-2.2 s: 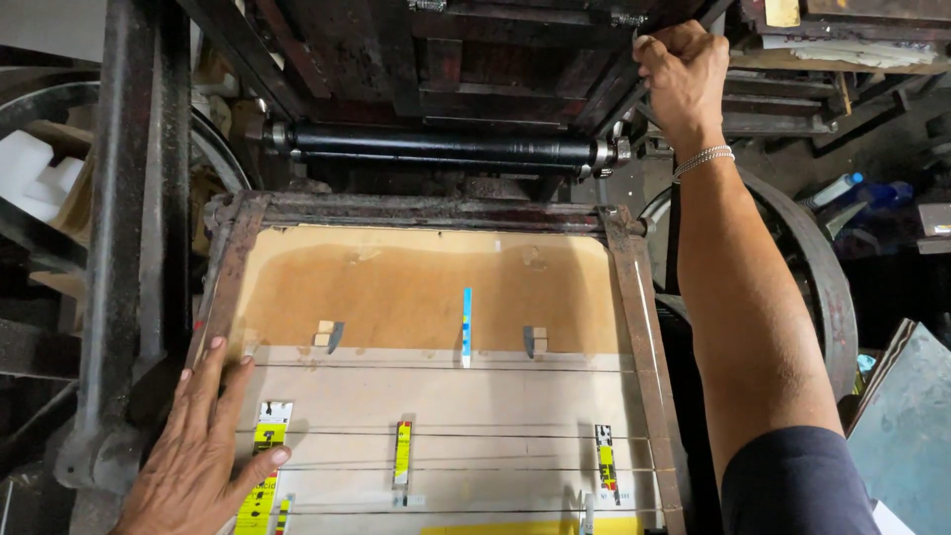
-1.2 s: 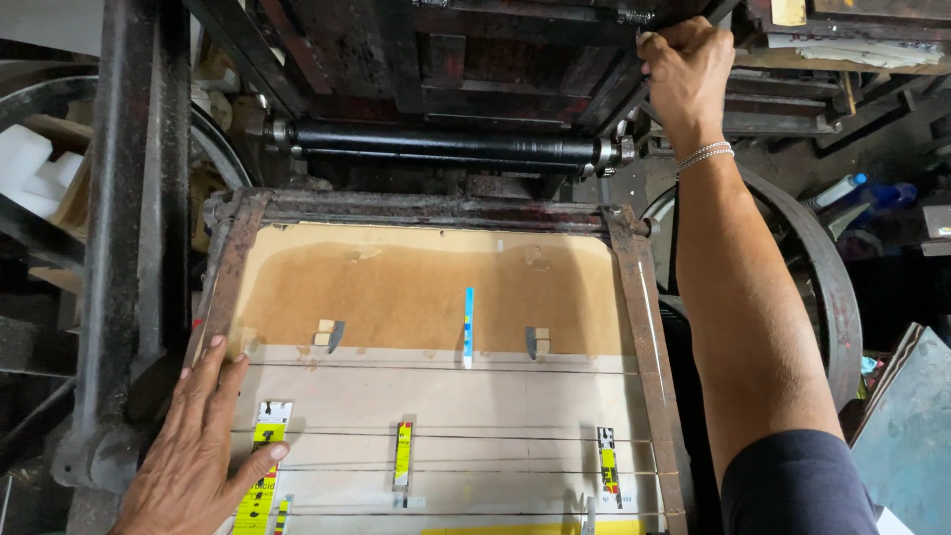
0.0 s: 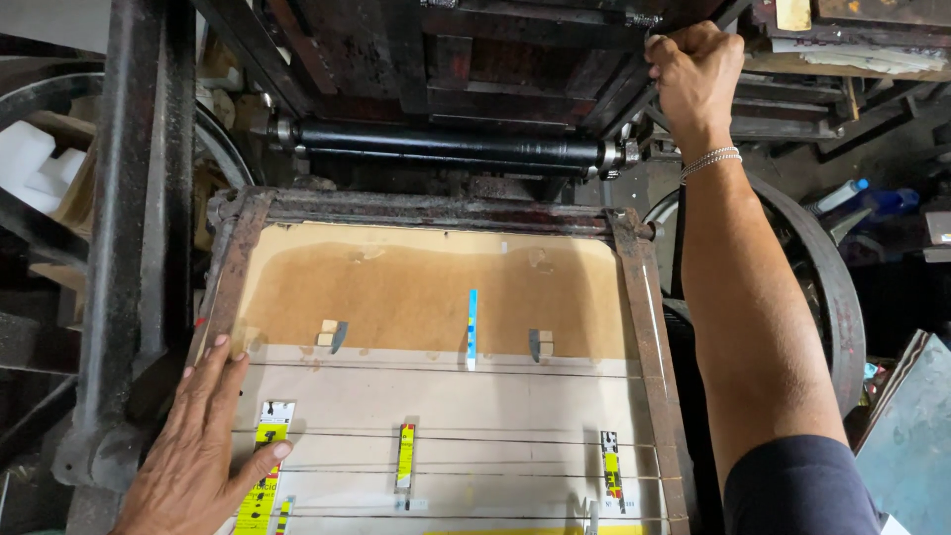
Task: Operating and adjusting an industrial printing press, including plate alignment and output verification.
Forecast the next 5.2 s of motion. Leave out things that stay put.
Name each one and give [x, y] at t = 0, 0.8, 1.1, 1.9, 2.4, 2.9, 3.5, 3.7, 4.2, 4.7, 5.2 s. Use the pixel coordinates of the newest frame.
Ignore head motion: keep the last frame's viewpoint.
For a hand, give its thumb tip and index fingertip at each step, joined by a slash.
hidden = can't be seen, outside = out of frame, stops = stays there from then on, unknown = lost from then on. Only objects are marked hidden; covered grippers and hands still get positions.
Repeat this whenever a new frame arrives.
small thin whitish tool: [652, 43] [657, 69] stops

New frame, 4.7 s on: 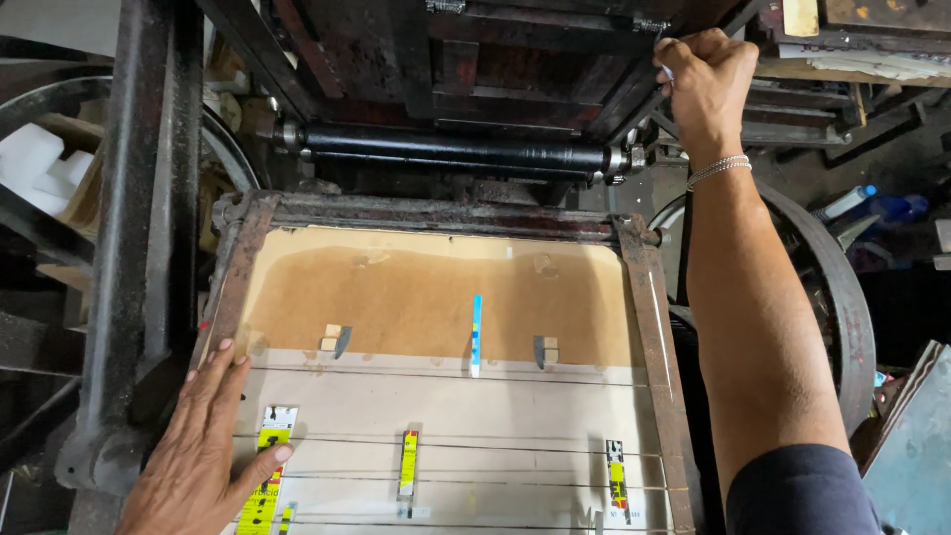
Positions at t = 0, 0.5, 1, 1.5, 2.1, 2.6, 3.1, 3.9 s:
small thin whitish tool: [666, 73] [664, 71] [663, 70] [500, 46] [463, 28] [461, 16] stops
right hand: [667, 39]/[663, 51] [663, 39]/[663, 52] [663, 40]/[660, 52] [499, 50]/[505, 62] [465, 23]/[466, 37] [463, 14]/[468, 33] stops

